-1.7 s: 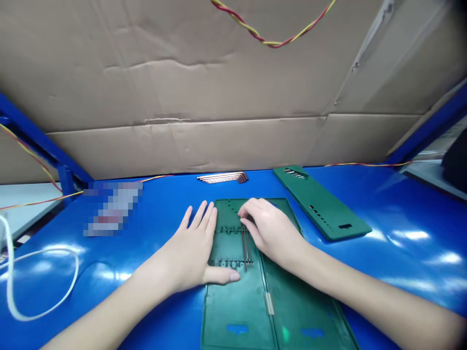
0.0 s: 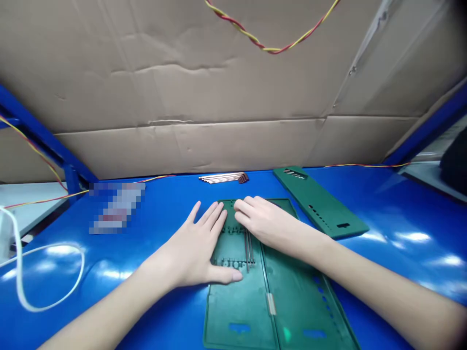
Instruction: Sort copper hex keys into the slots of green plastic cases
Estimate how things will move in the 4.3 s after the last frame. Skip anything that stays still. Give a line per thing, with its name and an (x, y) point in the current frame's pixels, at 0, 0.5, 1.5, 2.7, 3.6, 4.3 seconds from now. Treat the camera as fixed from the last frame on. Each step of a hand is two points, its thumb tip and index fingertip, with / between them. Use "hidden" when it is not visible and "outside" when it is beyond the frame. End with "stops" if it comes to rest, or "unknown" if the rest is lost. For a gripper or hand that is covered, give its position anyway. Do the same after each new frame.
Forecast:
small copper hex key: (247, 248) (244, 244) (230, 186) (223, 182) (224, 181) hidden
right hand: (245, 219)/(241, 220) (245, 215)/(246, 221) (240, 170)/(245, 168) (229, 187)/(226, 189) (231, 189)/(230, 192) (246, 223)/(245, 225)

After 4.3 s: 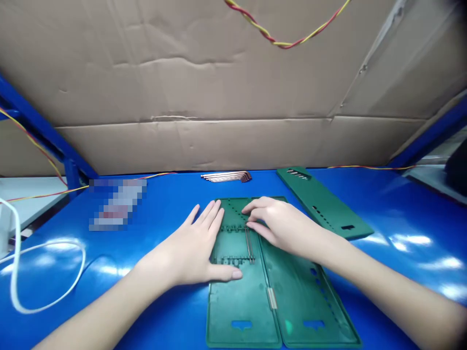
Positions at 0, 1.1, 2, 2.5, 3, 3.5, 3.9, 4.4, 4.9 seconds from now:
thin copper hex key: (249, 243) (249, 244) (241, 239) (240, 188) (231, 180) stops
right hand: (250, 223)/(249, 224) (241, 231)/(246, 220) (236, 221)/(244, 217) (244, 180)/(251, 177) (234, 181)/(231, 184) (235, 182)/(233, 185) (238, 189)/(238, 190) (244, 194)/(240, 192) (243, 187)/(240, 186)

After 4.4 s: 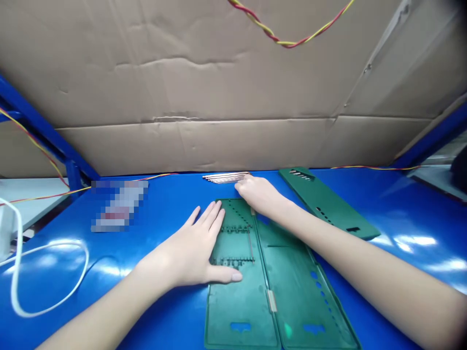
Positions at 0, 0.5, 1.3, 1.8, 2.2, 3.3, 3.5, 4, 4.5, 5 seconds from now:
tiny copper hex key: (251, 246) (251, 246) (251, 246) (251, 246) (253, 246) (254, 248) (255, 248) (251, 193) (236, 184) (233, 184)
right hand: (246, 195)/(242, 194) (245, 188)/(242, 188) (253, 227)/(254, 228) (250, 222)/(250, 221) (250, 223)/(252, 226) (243, 233)/(253, 228) (249, 234)/(258, 228) (250, 188)/(261, 186) (238, 184)/(234, 186) (235, 184)/(228, 186)

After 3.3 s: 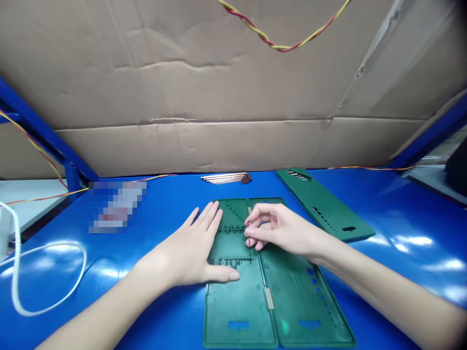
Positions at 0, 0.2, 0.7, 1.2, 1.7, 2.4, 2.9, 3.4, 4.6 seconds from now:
green plastic case: (263, 268) (263, 268) (263, 268) (263, 268) (263, 268) (263, 268) (263, 268) (263, 268) (237, 257)
tiny copper hex key: (250, 247) (251, 247) (248, 193) (234, 185) (231, 185) (230, 184) (231, 184) hidden hidden
left hand: (241, 279)/(225, 212) (241, 279)/(224, 213) (241, 278)/(223, 212) (240, 279)/(223, 211) (240, 277)/(223, 211) (239, 278)/(223, 211) (240, 278)/(223, 211) (240, 278)/(224, 211) (214, 203)/(213, 182)
right hand: (240, 233)/(249, 227) (245, 234)/(254, 227) (247, 188)/(257, 186) (235, 184)/(232, 187) (232, 185)/(226, 187) (240, 183)/(228, 182) (242, 194)/(236, 191) (230, 196)/(227, 184) (247, 211)/(237, 195)

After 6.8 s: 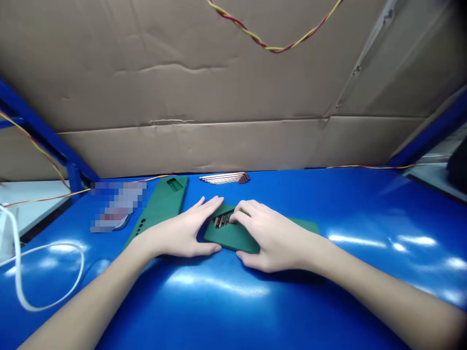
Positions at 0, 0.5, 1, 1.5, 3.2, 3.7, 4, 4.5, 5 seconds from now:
green plastic case: (263, 234) (264, 241) (258, 236) (253, 233) (271, 246) (270, 259) (272, 258) (271, 259) (275, 263)
left hand: (219, 250)/(222, 199) (221, 253)/(227, 211) (215, 241)/(221, 202) (233, 239)/(223, 192) (221, 231)/(220, 198) (226, 279)/(222, 204) (229, 289)/(220, 205) (228, 290)/(223, 205) (226, 290)/(224, 205)
right hand: (240, 253)/(233, 228) (237, 256)/(236, 227) (254, 262)/(241, 211) (248, 247)/(249, 218) (293, 216)/(272, 189) (277, 225)/(272, 215) (230, 207)/(222, 203) (222, 201)/(220, 205) (220, 201)/(224, 205)

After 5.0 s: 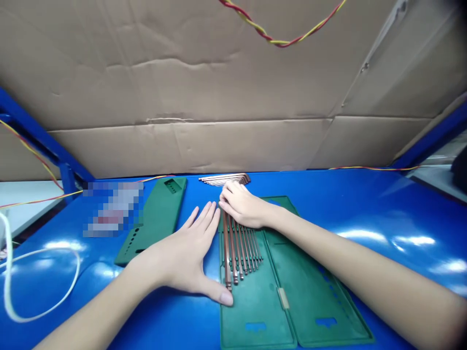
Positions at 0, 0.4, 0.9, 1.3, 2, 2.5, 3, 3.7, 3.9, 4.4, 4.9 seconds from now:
largest copper hex key: (226, 248) (226, 245) (228, 245) (233, 240) (271, 185) (272, 187) (280, 179) (276, 175) stops
right hand: (219, 203)/(223, 207) (220, 202)/(224, 206) (221, 201)/(225, 204) (237, 202)/(239, 191) (287, 177)/(283, 180) (281, 181)/(276, 182) (276, 190)/(278, 176) (267, 185)/(270, 173) (267, 184)/(268, 173) (232, 218)/(222, 208) (229, 213)/(233, 214)

